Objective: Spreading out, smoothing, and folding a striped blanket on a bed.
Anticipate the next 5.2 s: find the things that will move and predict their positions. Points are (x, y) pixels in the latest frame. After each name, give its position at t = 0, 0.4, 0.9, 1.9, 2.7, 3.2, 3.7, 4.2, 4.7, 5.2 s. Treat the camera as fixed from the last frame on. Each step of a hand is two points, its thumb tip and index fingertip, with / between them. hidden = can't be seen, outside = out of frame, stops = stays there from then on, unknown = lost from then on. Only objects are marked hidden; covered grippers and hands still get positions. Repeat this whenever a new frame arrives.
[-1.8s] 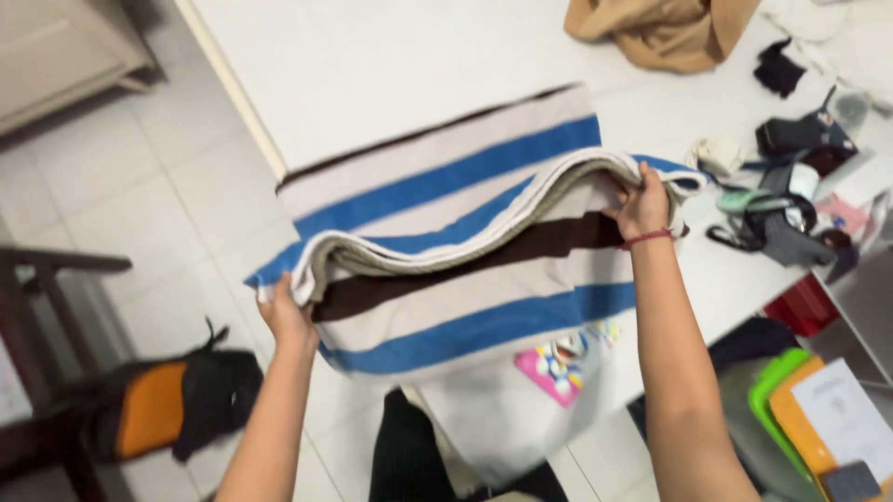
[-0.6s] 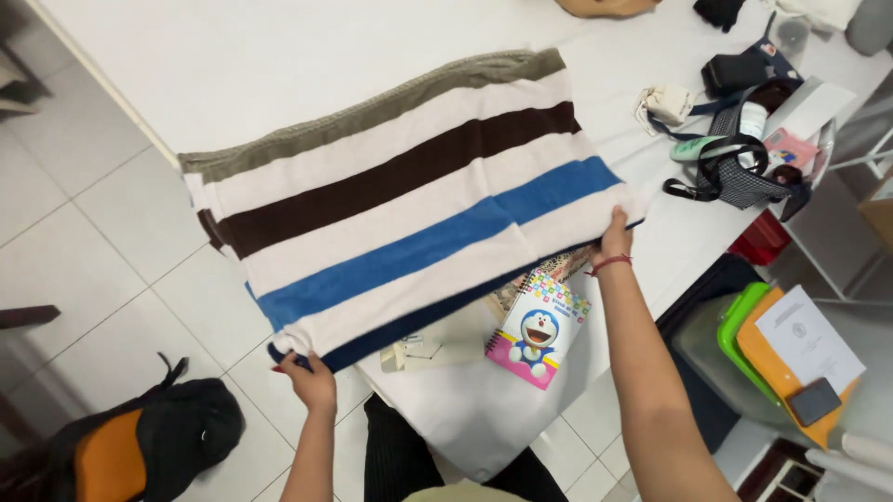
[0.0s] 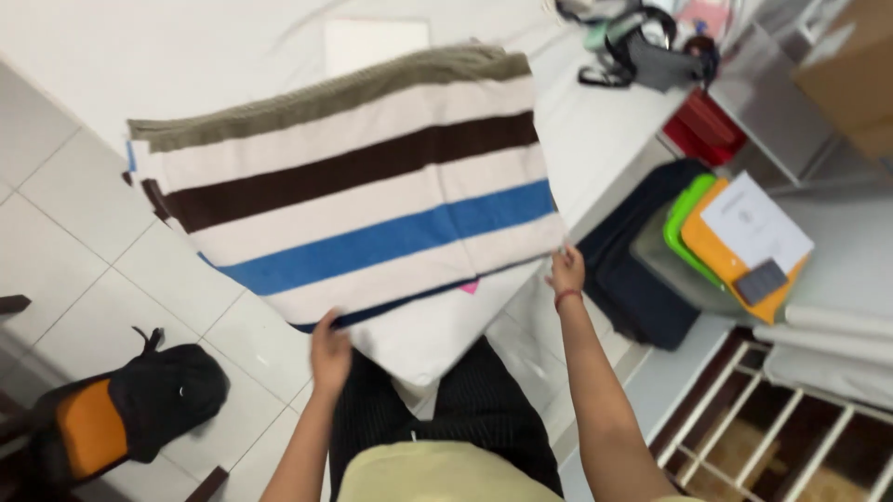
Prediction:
striped blanket: (356, 188) (355, 182) (357, 188) (375, 188) (308, 246) (360, 197) (421, 123) (450, 151) (440, 156) (376, 215)
left hand: (344, 338)/(331, 312) (459, 322)/(460, 298) (485, 323)/(480, 303) (306, 426)/(303, 408) (249, 383)/(219, 369) (230, 234)/(216, 217) (353, 127)/(342, 54) (327, 123)/(316, 84) (329, 89)/(321, 93) (242, 179)/(244, 165)
right hand: (553, 249)/(565, 244) (541, 235)/(552, 235) (580, 243)/(580, 236) (327, 294)/(345, 301) (278, 332)/(272, 339) (314, 290)/(298, 303) (522, 277)/(503, 239) (430, 260)/(444, 284) (457, 289)/(453, 301) (416, 299)/(431, 314)

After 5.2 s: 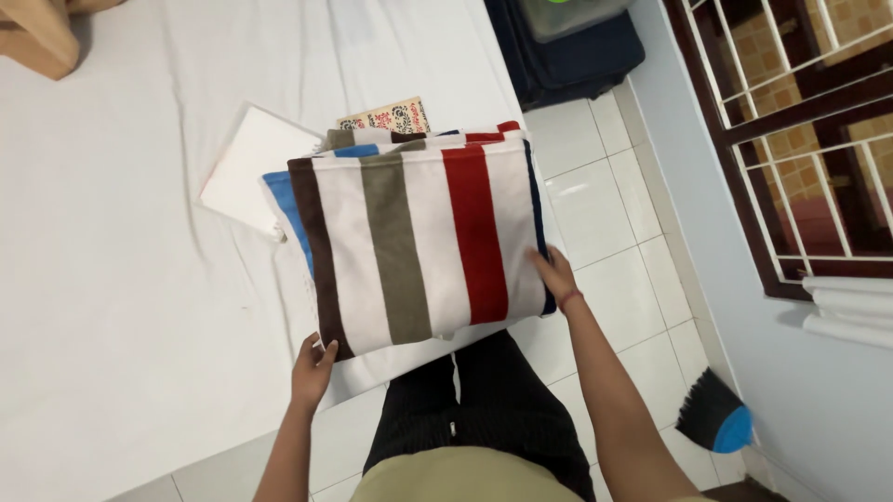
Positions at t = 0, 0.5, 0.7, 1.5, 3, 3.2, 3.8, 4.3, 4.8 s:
striped blanket: (423, 244) (453, 215) (444, 233) (452, 262) (671, 77) outside outside outside outside
left hand: (334, 342)/(317, 336) (340, 300)/(319, 287) (356, 309)/(330, 300) (365, 330)/(346, 342) (609, 130)/(556, 137) (614, 22)/(551, 47) outside outside outside
right hand: (519, 246)/(532, 242) (562, 175)/(575, 181) (532, 242)/(549, 253) (537, 273)/(527, 275) (779, 52)/(746, 43) outside outside outside outside

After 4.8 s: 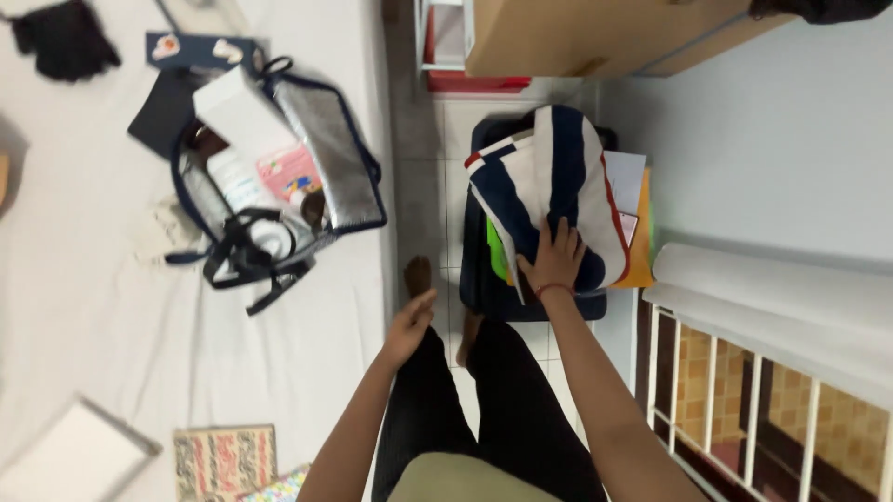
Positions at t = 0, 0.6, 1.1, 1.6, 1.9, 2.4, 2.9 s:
striped blanket: (548, 195) (548, 225) (548, 225) (548, 225) (548, 225) (548, 225) hidden
left hand: (429, 308)/(432, 287) (451, 441)/(439, 407) outside outside outside outside outside
right hand: (518, 258)/(544, 219) (449, 378)/(427, 357) outside outside outside outside outside

